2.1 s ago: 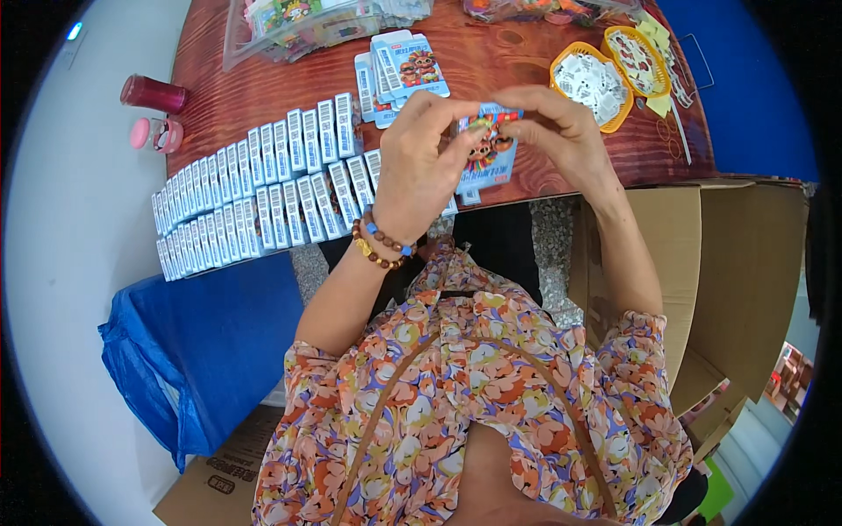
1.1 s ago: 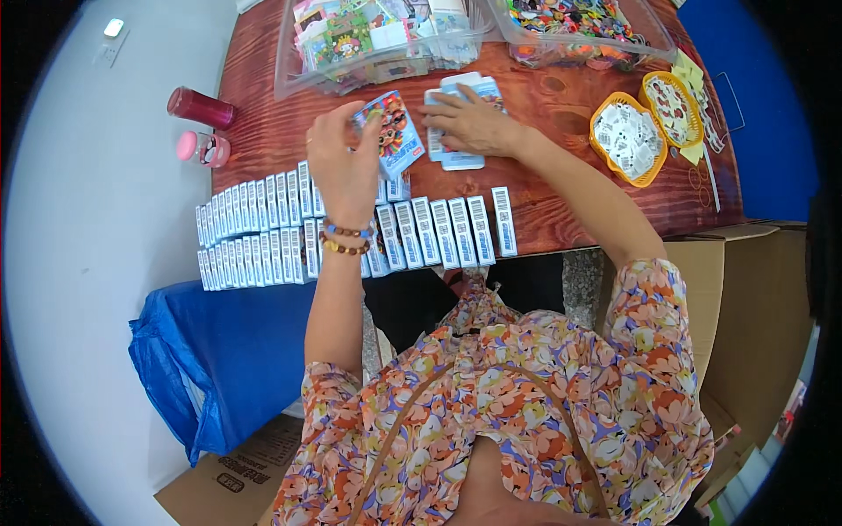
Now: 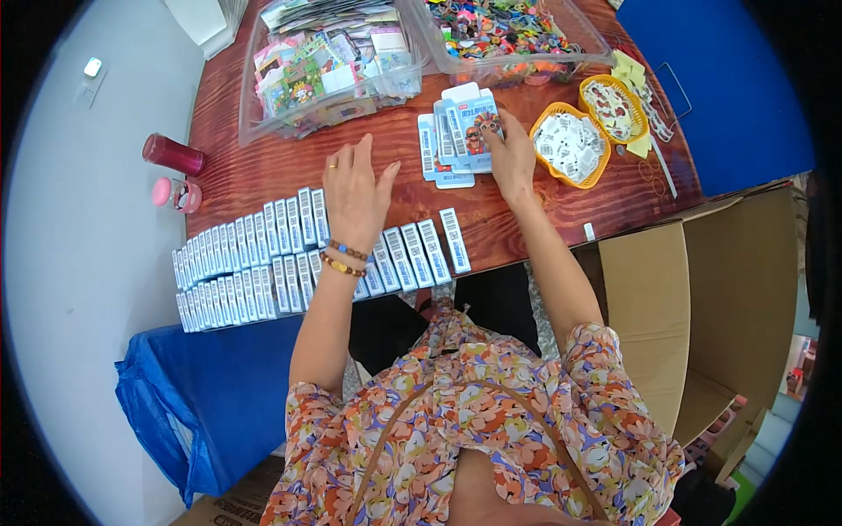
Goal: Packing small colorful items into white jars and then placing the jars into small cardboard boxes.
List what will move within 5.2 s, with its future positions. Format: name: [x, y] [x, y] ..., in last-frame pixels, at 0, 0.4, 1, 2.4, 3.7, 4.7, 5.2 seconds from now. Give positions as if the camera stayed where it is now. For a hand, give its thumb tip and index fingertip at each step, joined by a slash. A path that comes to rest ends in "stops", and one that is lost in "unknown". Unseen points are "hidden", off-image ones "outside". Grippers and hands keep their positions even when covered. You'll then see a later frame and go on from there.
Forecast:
light blue cartoon-printed cardboard box: [474, 129] [505, 189] [473, 173] [452, 238] [439, 240] [469, 202] [316, 173]
left hand: [394, 167]/[371, 137] [468, 175]/[458, 147] [477, 204]/[422, 141] [458, 235]/[443, 187] [454, 242]/[441, 182] [443, 203]/[416, 147] [419, 206]/[350, 153]
right hand: [482, 131]/[497, 109] [509, 157]/[503, 144] [501, 153]/[503, 130] [490, 167]/[476, 178] [488, 221]/[467, 191] [505, 164]/[489, 151] [402, 145]/[397, 146]

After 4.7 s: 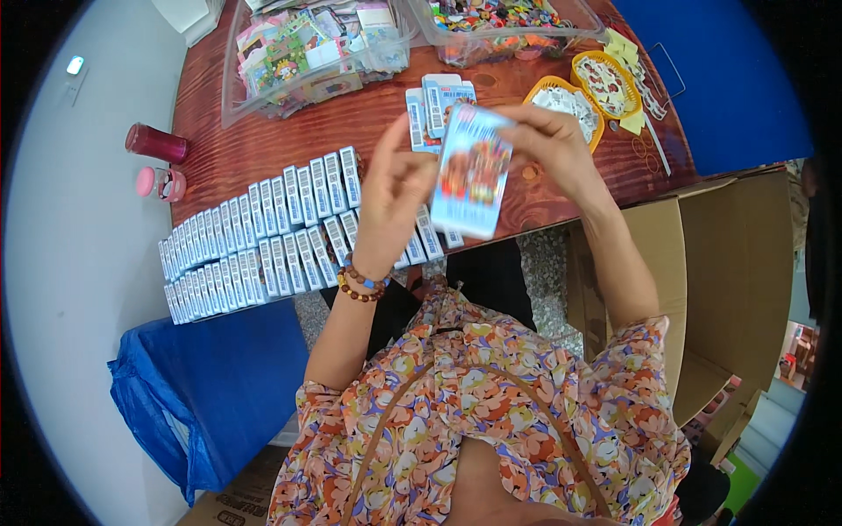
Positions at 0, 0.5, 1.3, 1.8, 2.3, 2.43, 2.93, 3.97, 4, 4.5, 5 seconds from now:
light blue cartoon-printed cardboard box: [472, 171] [360, 166] [323, 163] [358, 135] [404, 149] [408, 145] [406, 125] [407, 138] [411, 138] [412, 125] [439, 134]
pale blue sticker packet in clear wrap: hidden [369, 42] [374, 39] [381, 23] [426, 128] [423, 127] [402, 108] [406, 114] [410, 114] [412, 110] hidden
thin dark hair tie: hidden hidden hidden hidden hidden hidden hidden hidden hidden outside [445, 111]
left hand: [437, 181]/[408, 125] [412, 184]/[341, 131] [366, 182]/[302, 147] [387, 161]/[327, 127] [422, 175]/[374, 120] [427, 172]/[377, 117] [430, 155]/[375, 108] [433, 168]/[382, 112] [436, 168]/[384, 111] [435, 158]/[390, 107] [456, 167]/[409, 116]
right hand: [500, 141]/[484, 128] [394, 123]/[388, 124] [388, 33]/[386, 21] [405, 4]/[405, 4] [432, 100]/[435, 95] [426, 111]/[418, 95] [428, 145]/[422, 127] [448, 21]/[454, 18] [450, 22]/[458, 19] outside [459, 89]/[461, 95]

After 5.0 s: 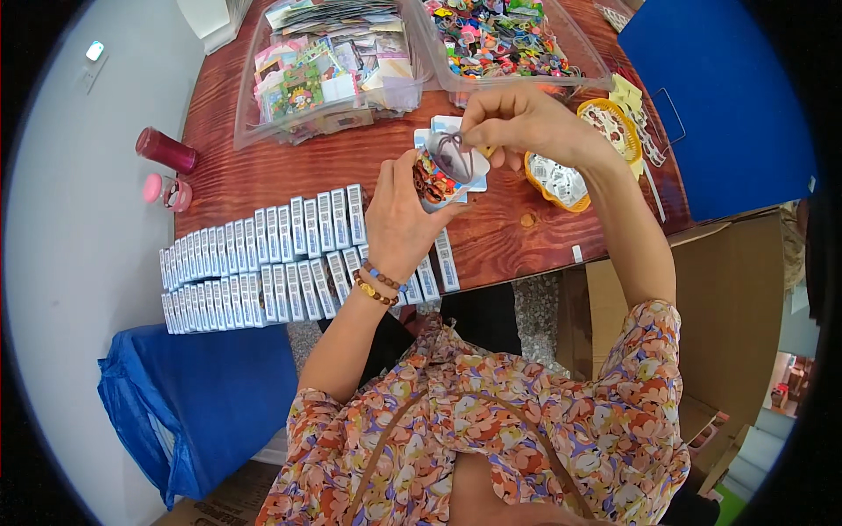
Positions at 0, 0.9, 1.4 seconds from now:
light blue cartoon-printed cardboard box: [443, 175] [468, 191] [474, 195]
left hand: [457, 207]/[416, 155] [479, 227]/[443, 170] [483, 232]/[451, 170]
right hand: [467, 137]/[468, 141] [554, 168]/[563, 164] [547, 163]/[557, 161]

